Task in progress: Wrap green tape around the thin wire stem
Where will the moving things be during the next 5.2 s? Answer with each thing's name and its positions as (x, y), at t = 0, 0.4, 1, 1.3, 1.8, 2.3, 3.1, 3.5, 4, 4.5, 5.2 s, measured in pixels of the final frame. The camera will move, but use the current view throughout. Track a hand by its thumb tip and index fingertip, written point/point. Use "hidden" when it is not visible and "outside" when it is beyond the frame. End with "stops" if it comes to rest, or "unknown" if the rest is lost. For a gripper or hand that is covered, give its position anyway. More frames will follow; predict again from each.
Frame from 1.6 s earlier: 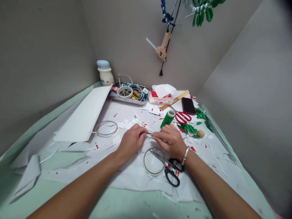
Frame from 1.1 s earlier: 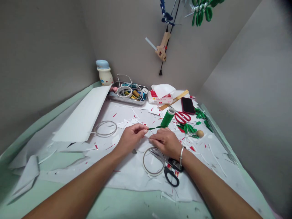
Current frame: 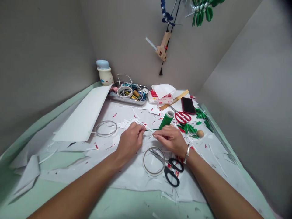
thin green-wrapped wire stem: (152, 130) (162, 146) (151, 136) (164, 142) (150, 135) (154, 128) (154, 126) (156, 140) (155, 127) (163, 140) (152, 132)
left hand: (143, 131)/(146, 132) (150, 141)/(155, 142) (145, 135)/(148, 136) (152, 139)/(155, 140) (145, 135)/(148, 136) (148, 130)/(148, 129) (148, 130)/(148, 129) (148, 139)/(152, 141) (146, 130)/(147, 129) (151, 137)/(154, 138) (145, 133)/(149, 133)
right hand: (154, 137)/(153, 137) (158, 132)/(156, 133) (154, 138)/(152, 137) (158, 132)/(155, 134) (154, 138)/(152, 137) (153, 140)/(151, 140) (152, 140)/(150, 140) (155, 135)/(154, 135) (151, 142)/(150, 142) (159, 130)/(156, 131) (155, 137)/(153, 137)

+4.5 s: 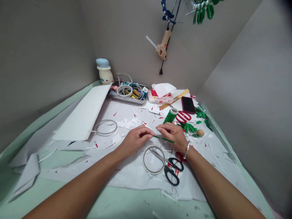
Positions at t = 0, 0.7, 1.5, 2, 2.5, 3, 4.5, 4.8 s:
thin green-wrapped wire stem: (163, 139) (152, 131) (152, 128) (163, 134) (151, 136) (155, 127) (156, 127) (153, 129)
green spool: (171, 117) (165, 120) (166, 119) (167, 117) (167, 117) (169, 117) (171, 118) (168, 119)
left hand: (151, 136)/(154, 137) (145, 132)/(149, 132) (143, 131)/(146, 131) (151, 134)/(153, 135) (146, 136)/(150, 137) (147, 130)/(148, 129) (149, 131)/(150, 130) (144, 131)/(147, 132)
right hand: (159, 129)/(156, 131) (155, 136)/(153, 136) (153, 139)/(151, 139) (157, 132)/(155, 133) (155, 136)/(153, 135) (151, 141)/(150, 141) (154, 135)/(152, 136) (152, 140)/(150, 139)

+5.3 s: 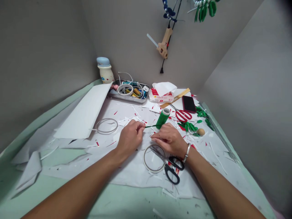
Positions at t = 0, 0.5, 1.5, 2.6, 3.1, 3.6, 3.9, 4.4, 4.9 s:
thin green-wrapped wire stem: (151, 126) (152, 125) (163, 134) (153, 124) (162, 133) (151, 135) (162, 133) (154, 137) (154, 124)
green spool: (163, 119) (165, 118) (168, 115) (167, 117) (169, 115) (169, 117) stops
left hand: (143, 128)/(145, 129) (142, 128)/(145, 129) (152, 134)/(153, 134) (145, 128)/(145, 127) (151, 133)/(153, 134) (146, 135)/(149, 137) (151, 133)/(153, 134) (147, 135)/(151, 137) (147, 128)/(147, 128)
right hand: (153, 140)/(151, 140) (154, 138)/(152, 137) (159, 128)/(157, 129) (151, 140)/(150, 140) (158, 130)/(155, 130) (154, 135)/(152, 134) (158, 130)/(155, 131) (155, 134)/(153, 133) (150, 141)/(149, 140)

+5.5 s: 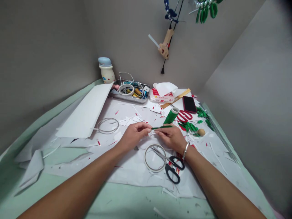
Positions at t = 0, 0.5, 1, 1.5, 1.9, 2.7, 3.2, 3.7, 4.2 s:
thin green-wrapped wire stem: (161, 127) (152, 131) (153, 119) (155, 125) (154, 129) (154, 127) (153, 126) stops
green spool: (171, 117) (164, 119) (163, 118) (163, 119) (163, 120) (166, 119) (163, 118) stops
left hand: (151, 130)/(152, 130) (147, 131)/(150, 133) (147, 125)/(146, 125) (149, 128)/(150, 126) (147, 129)/(152, 129) (146, 129)/(149, 129) (150, 129)/(149, 128) stops
right hand: (157, 133)/(154, 133) (157, 133)/(155, 133) (158, 131)/(155, 131) (154, 142)/(150, 140) (157, 137)/(153, 136) (161, 131)/(159, 131) (159, 138)/(155, 140) (164, 127)/(161, 126) (154, 138)/(150, 138)

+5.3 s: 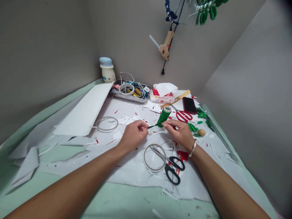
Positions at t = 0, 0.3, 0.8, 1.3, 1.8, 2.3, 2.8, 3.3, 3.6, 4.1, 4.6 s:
thin green-wrapped wire stem: (154, 126) (155, 125) (153, 131) (170, 139) (155, 125) (152, 122) (169, 142) (155, 125) (163, 137) (157, 122) (168, 139)
green spool: (164, 116) (162, 109) (163, 110) (163, 110) (163, 110) (164, 112) stops
left hand: (146, 131)/(149, 129) (147, 132)/(149, 130) (147, 134)/(151, 133) (157, 137)/(160, 138) (146, 130)/(148, 129) (144, 129)/(147, 127) (156, 138)/(159, 139) (146, 129)/(149, 129) (151, 136)/(156, 137) (148, 126)/(149, 125) (154, 136)/(158, 136)
right hand: (165, 125)/(162, 125) (165, 125)/(163, 125) (160, 134)/(157, 135) (163, 126)/(160, 128) (157, 137)/(154, 136) (161, 132)/(157, 132) (162, 125)/(160, 125) (156, 134)/(154, 132) (160, 128)/(158, 127) (154, 136)/(152, 135) (160, 127)/(158, 129)

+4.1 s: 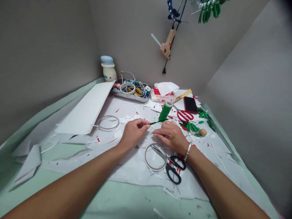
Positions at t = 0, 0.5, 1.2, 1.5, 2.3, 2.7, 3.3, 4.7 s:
thin green-wrapped wire stem: (158, 122) (169, 138) (165, 140) (157, 123) (158, 123) (154, 131) (156, 121) (167, 131)
green spool: (165, 112) (166, 112) (167, 114) (168, 114) (169, 115) (170, 115) (171, 114) (172, 113)
left hand: (149, 126)/(150, 125) (156, 135)/(159, 136) (153, 137)/(157, 138) (153, 126)/(153, 124) (153, 127)/(153, 125) (148, 132)/(152, 132) (148, 125)/(148, 124) (155, 132)/(157, 132)
right hand: (155, 135)/(153, 134) (162, 127)/(159, 129) (162, 128)/(159, 128) (158, 131)/(156, 132) (158, 131)/(156, 131) (158, 131)/(156, 130) (153, 137)/(152, 136) (162, 127)/(159, 129)

